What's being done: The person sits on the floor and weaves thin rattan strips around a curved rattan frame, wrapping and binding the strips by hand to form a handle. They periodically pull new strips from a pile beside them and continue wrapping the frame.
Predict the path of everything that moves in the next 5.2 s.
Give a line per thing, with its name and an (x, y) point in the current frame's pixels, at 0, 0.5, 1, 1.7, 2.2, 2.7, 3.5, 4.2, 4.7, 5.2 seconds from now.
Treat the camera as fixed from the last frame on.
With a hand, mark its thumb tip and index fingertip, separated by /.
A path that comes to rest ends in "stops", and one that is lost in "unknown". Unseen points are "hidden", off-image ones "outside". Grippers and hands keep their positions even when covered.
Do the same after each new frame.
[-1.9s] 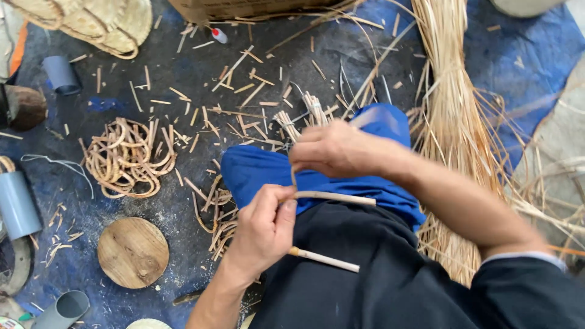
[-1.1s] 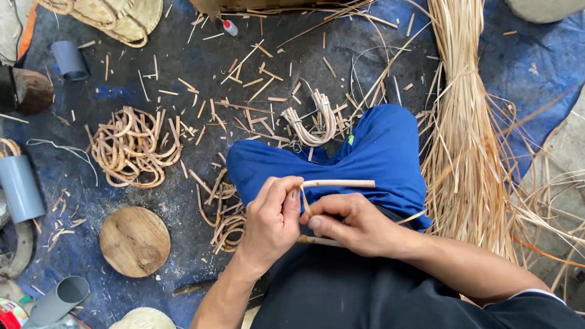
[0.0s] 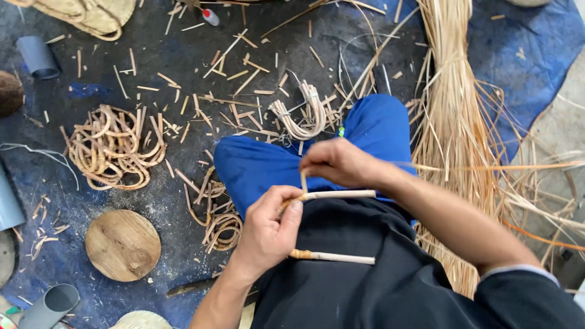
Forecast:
U-shaped rattan handle: (278, 224) (277, 204) (264, 216) (287, 199) (296, 196) (293, 202) (313, 189) (317, 195) stops
green-handled scissors: hidden hidden hidden hidden hidden hidden (452, 260) (378, 212) (379, 214) (405, 189)
long thin rattan strip: (430, 168) (383, 62) (330, 108) (363, 81) (366, 79) (354, 84) (355, 79) (349, 74) (353, 76) (331, 56)
left hand: (297, 202)/(300, 195) (297, 189)/(301, 183) (273, 205)/(272, 203) (295, 195)/(296, 189) (306, 191)/(307, 184) (303, 194)/(304, 189) (317, 186)/(319, 183) (324, 193)/(327, 189) stops
right hand: (306, 171)/(303, 168) (312, 187)/(305, 173) (419, 133)/(419, 135) (394, 195)/(399, 190) (391, 207)/(396, 208) (392, 232)/(402, 228) (436, 258)/(445, 250) (371, 232)/(385, 226) (375, 231)/(388, 230) (393, 195)/(403, 206)

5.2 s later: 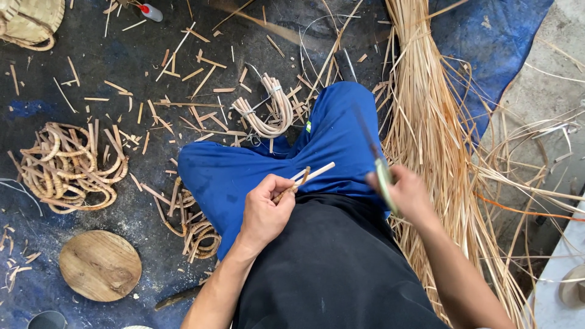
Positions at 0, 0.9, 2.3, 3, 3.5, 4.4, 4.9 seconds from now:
U-shaped rattan handle: (283, 192) (296, 186) stops
green-handled scissors: (379, 166) (413, 148) stops
left hand: (292, 192)/(294, 187) (321, 209)/(321, 199) (316, 204)/(320, 196) (315, 201)/(321, 191) (318, 200)/(322, 189) (317, 203)/(320, 194) (318, 202)/(320, 194)
right hand: (366, 176)/(377, 185) (333, 179)/(328, 184) (329, 192)/(324, 190) (334, 188)/(331, 187) (334, 198)/(331, 186) (335, 198)/(330, 199) (332, 199)/(332, 199)

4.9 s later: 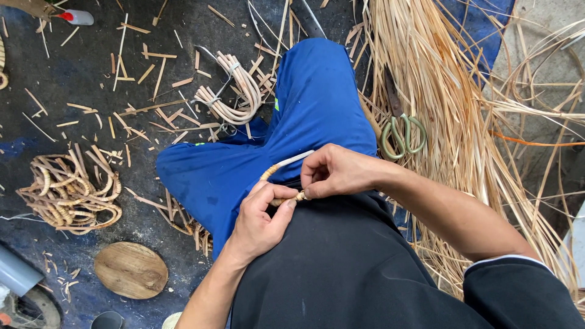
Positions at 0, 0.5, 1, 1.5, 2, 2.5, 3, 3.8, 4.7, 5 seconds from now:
U-shaped rattan handle: (266, 186) (265, 186) (265, 185) (265, 185) (266, 184) (267, 183) (266, 181) (266, 173) (271, 174) (277, 177)
left hand: (292, 202)/(293, 193) (291, 202)/(291, 194) (292, 201)/(289, 191) (292, 201)/(296, 188) (291, 200)/(297, 189) (291, 201)/(293, 186) (292, 196)/(292, 183) (292, 188)/(290, 180) (296, 193)/(299, 187) (301, 193)/(302, 184)
right hand: (306, 196)/(309, 194) (306, 203)/(300, 192) (306, 193)/(302, 193) (311, 184)/(312, 189) (312, 189)/(313, 188) (307, 189)/(306, 190) (305, 185)/(305, 190) (303, 190)/(298, 186) (309, 181)/(318, 189) (304, 169)/(318, 182)

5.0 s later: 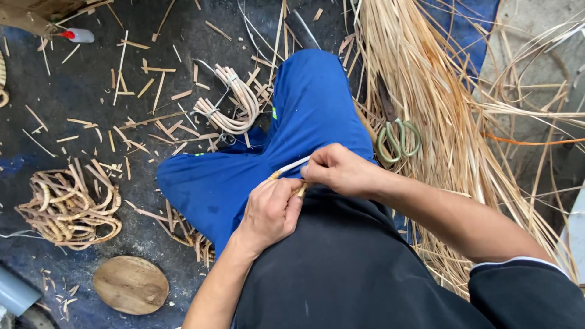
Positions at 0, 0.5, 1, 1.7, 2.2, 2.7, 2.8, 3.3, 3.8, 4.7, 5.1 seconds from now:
U-shaped rattan handle: (274, 180) (272, 185) (271, 184) (271, 184) (271, 183) (261, 190) (258, 192) (273, 203) (287, 212) (276, 212) (254, 205)
left hand: (298, 194)/(299, 185) (304, 203)/(298, 196) (304, 200)/(298, 196) (303, 202)/(297, 200) (304, 200)/(298, 203) (299, 197)/(291, 196) (294, 192)/(292, 188) (297, 210)/(295, 202) (300, 212)/(293, 202) (295, 219)/(287, 203) (272, 209)/(262, 207)
right hand: (301, 172)/(315, 183) (309, 195)/(323, 204) (312, 181)/(313, 178) (306, 193)/(307, 200) (308, 193)/(310, 200) (306, 203)/(308, 203) (306, 209)/(302, 205) (314, 208)/(312, 210) (312, 192)/(319, 209) (301, 221)/(300, 220) (280, 214)/(273, 211)

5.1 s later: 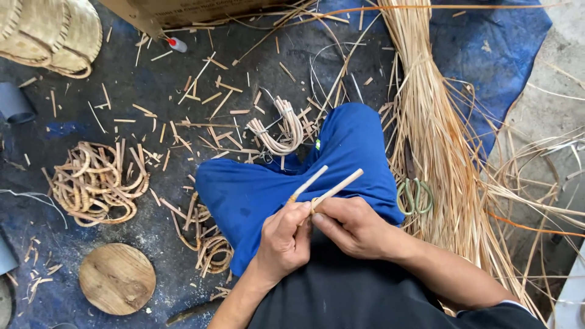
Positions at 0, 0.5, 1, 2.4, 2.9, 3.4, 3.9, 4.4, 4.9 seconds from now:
U-shaped rattan handle: (296, 207) (290, 210) (275, 202) hidden hidden hidden (313, 252) (301, 273) (321, 262)
left hand: (310, 214)/(308, 207) (292, 216)/(290, 203) (298, 214)/(283, 221) (283, 208)/(272, 215) (276, 208)/(277, 205) (257, 216)/(262, 220) (284, 250)/(298, 245) (297, 267)/(299, 254) (317, 267)/(301, 258)
right hand: (316, 219)/(310, 216) (307, 208)/(301, 202) (307, 205)/(300, 199) (296, 244)/(304, 244) (305, 245)/(312, 225) (301, 251)/(296, 239) (355, 250)/(383, 232) (317, 271)/(331, 252) (338, 279)/(359, 274)

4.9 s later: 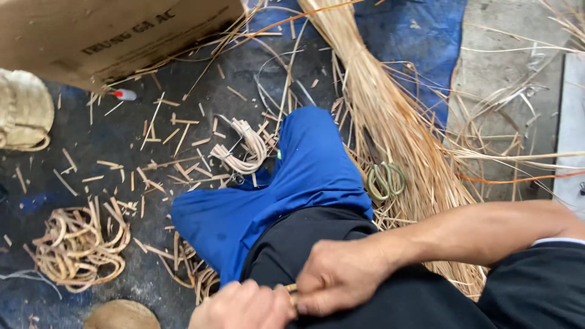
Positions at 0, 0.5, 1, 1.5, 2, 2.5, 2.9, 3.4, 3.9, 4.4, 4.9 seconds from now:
U-shaped rattan handle: (289, 289) (235, 188) (232, 192) (235, 205) (238, 215) (152, 284) (187, 293) (207, 271) (214, 261) stops
green-handled scissors: (380, 168) (383, 161) (410, 189) (301, 202) (300, 205) (382, 153) hidden hidden hidden hidden hidden
left hand: (287, 295)/(270, 290) (225, 219)/(225, 205) (226, 216)/(221, 196) (233, 225)/(228, 200) (234, 232)/(221, 203) (146, 314)/(140, 310) (175, 314)/(174, 308) (200, 282)/(199, 275) (211, 274)/(209, 270) (209, 275)/(211, 272) (206, 272)/(207, 272)
right hand: (306, 303)/(328, 293) (384, 183)/(396, 177) (398, 202)/(420, 203) (311, 212)/(315, 189) (313, 210)/(319, 192) (371, 158)/(389, 155) (399, 166)/(405, 162) (346, 148)/(355, 131) (330, 152)/(346, 120) stops

